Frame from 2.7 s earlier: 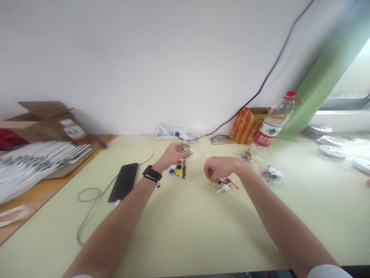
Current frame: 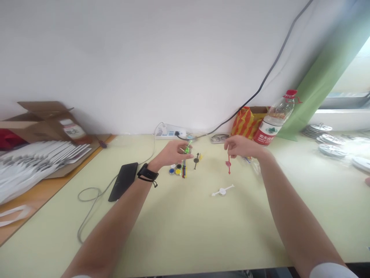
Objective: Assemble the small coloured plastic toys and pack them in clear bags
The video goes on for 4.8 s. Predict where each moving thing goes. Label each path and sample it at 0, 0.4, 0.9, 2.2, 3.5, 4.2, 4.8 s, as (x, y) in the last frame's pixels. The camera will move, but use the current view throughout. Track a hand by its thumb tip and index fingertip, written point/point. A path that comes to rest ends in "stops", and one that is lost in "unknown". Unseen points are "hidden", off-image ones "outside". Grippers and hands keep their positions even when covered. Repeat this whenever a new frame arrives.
clear plastic bag with toys: (194, 157) (196, 158) (200, 158) (195, 157) (200, 155) (213, 158) (204, 157)
yellow and black spinning tops: (198, 159) (201, 161) (205, 160) (199, 159) (204, 157) (219, 159) (209, 159)
red spinning top: (228, 164) (216, 136) (202, 155) (192, 161) (199, 156) (217, 161) (205, 160)
white spinning top: (223, 191) (223, 191) (223, 191) (222, 143) (212, 146) (213, 152) (204, 149)
left hand: (194, 159)/(192, 152) (198, 160)/(195, 153) (204, 159)/(202, 155) (196, 158)/(194, 152) (203, 156)/(201, 149) (202, 160)/(203, 141) (201, 161)/(201, 139)
right hand: (231, 155)/(227, 154) (226, 127)/(227, 127) (210, 145)/(207, 146) (223, 138)/(222, 142) (218, 136)/(217, 138) (211, 142)/(212, 147) (208, 142)/(210, 147)

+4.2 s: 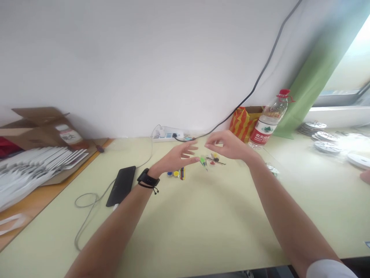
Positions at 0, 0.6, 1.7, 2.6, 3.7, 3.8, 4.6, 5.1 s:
clear plastic bag with toys: (209, 158) (200, 158) (202, 167) (208, 177) (198, 170) (198, 166) (202, 165) (202, 167)
yellow and black spinning tops: (216, 159) (205, 160) (208, 171) (213, 183) (202, 174) (200, 169) (207, 169) (207, 171)
red spinning top: (212, 162) (201, 161) hidden (204, 182) hidden hidden hidden hidden
white spinning top: (207, 153) (199, 150) hidden hidden hidden hidden (200, 157) (199, 159)
left hand: (199, 161)/(199, 142) (197, 162)/(197, 140) (205, 173)/(207, 163) (206, 163)/(204, 163) (198, 155)/(196, 156) (197, 155)/(195, 156) (197, 156)/(194, 154) (195, 158)/(193, 156)
right hand: (207, 143)/(208, 147) (204, 143)/(206, 148) (209, 159)/(207, 156) (217, 173)/(219, 172) (202, 162)/(195, 161) (202, 162)/(194, 162) (202, 154)/(204, 147) (203, 153)/(201, 137)

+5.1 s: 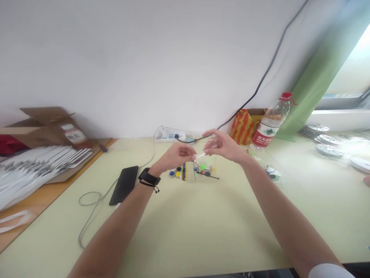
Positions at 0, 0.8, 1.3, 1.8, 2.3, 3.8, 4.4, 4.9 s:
clear plastic bag with toys: (205, 168) (203, 187) (201, 187) (203, 194) (201, 193) (199, 187) stops
yellow and black spinning tops: (209, 172) (208, 193) (206, 193) (207, 201) (206, 200) (203, 192) stops
white spinning top: (202, 160) (207, 183) (206, 181) (207, 189) (206, 187) (203, 181) stops
left hand: (198, 159)/(196, 157) (193, 172)/(193, 169) (191, 172)/(191, 169) (194, 172)/(194, 170) (195, 176)/(194, 174) (188, 171)/(189, 171) (192, 175)/(192, 173) (192, 175)/(193, 174)
right hand: (206, 154)/(204, 139) (213, 172)/(212, 170) (213, 163)/(207, 169) (206, 173)/(207, 174) (206, 175)/(206, 174) (211, 172)/(208, 174) (206, 172)/(206, 175) (207, 173)/(205, 173)

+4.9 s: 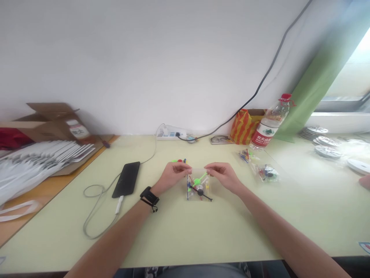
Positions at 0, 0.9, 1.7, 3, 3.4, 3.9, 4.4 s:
clear plastic bag with toys: (199, 186) (201, 190) (201, 196) (217, 161) (226, 157) (235, 153) (236, 154)
yellow and black spinning tops: (203, 191) (205, 194) (204, 200) hidden hidden hidden hidden
blue plastic stick: hidden hidden hidden (185, 165) (185, 165) (189, 168) (194, 170)
bunch of coloured plastic sticks: hidden (184, 164) (184, 164) (184, 164) (184, 164) (184, 164) (192, 172)
left hand: (192, 172)/(192, 170) (198, 178)/(198, 175) (199, 181)/(198, 183) (200, 184)/(188, 190) (200, 184)/(188, 190) (196, 174)/(190, 181) (195, 181)/(194, 166)
right hand: (207, 170)/(204, 170) (204, 175)/(204, 178) (203, 180)/(206, 186) (221, 167)/(220, 172) (222, 165)/(219, 167) (222, 166)/(222, 159) (210, 176)/(206, 166)

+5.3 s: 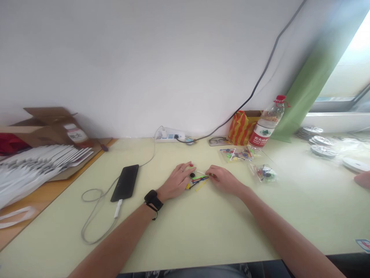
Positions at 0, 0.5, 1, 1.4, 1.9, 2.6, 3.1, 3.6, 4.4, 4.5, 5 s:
white plastic disc: (173, 167) (173, 167) (173, 167) (173, 167) (173, 167) (186, 172) (190, 170) (196, 173) (200, 175) (200, 176) (203, 179)
white plastic stick: (202, 173) (202, 170) (206, 171) (210, 172) (214, 173) (216, 172) (200, 169) (193, 175) (199, 176) (200, 176) (202, 181)
red plastic disc: (189, 163) (191, 163) (190, 161) (191, 162) (197, 168) stops
left hand: (188, 177)/(197, 169) (192, 176)/(195, 169) (192, 176)/(194, 163) (192, 175)/(192, 164) (192, 175)/(192, 164) (187, 174)/(188, 173) (193, 173)/(191, 170) (201, 180)/(201, 173) (200, 181)/(201, 178) (200, 182)/(202, 179) (202, 182)/(204, 179)
right hand: (213, 177)/(206, 178) (216, 173)/(208, 176) (215, 174)/(207, 176) (212, 172)/(201, 171) (211, 171)/(206, 174) (212, 169)/(206, 170) (206, 168)/(204, 167) (202, 173)/(201, 172) (203, 175)/(202, 174) (203, 175)/(202, 174) (204, 171)/(202, 168)

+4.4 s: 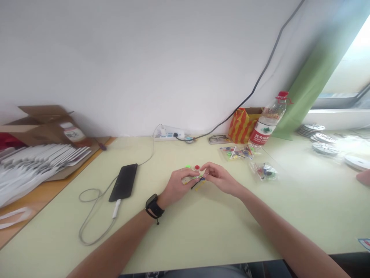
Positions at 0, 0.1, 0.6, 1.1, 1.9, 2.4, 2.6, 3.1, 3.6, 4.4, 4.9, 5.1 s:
white plastic disc: (200, 175) (200, 175) (202, 178) (197, 174) (184, 161) (172, 155) (174, 161) stops
white plastic stick: (199, 176) (200, 176) (202, 181) (196, 178) (183, 162) (172, 156) (174, 162) stops
yellow plastic disc: (187, 186) (187, 186) (187, 186) (187, 186) (187, 186) (187, 186) (187, 186) (187, 186) (186, 185) (186, 175) (187, 172) (191, 174)
yellow plastic stick: (199, 182) (199, 182) (199, 182) (199, 182) (199, 182) (199, 182) (199, 182) (200, 181) (205, 177) (217, 169) (206, 165) (201, 168)
left hand: (200, 180)/(201, 177) (200, 181)/(202, 178) (202, 181)/(204, 178) (197, 174)/(197, 172) (182, 160)/(183, 160) (171, 156)/(170, 155) (175, 160)/(173, 160) (171, 162)/(169, 160) (191, 190)/(190, 186) (185, 180)/(189, 176) (189, 175)/(190, 171) (194, 175)/(194, 170)
right hand: (203, 174)/(201, 173) (202, 175)/(202, 173) (204, 170)/(202, 167) (205, 170)/(205, 181) (208, 195)/(217, 193) (211, 174)/(206, 170) (211, 175)/(207, 176) (205, 184)/(205, 187) (207, 174)/(209, 177) (207, 166)/(210, 169) (207, 166)/(206, 164) (205, 167)/(204, 165)

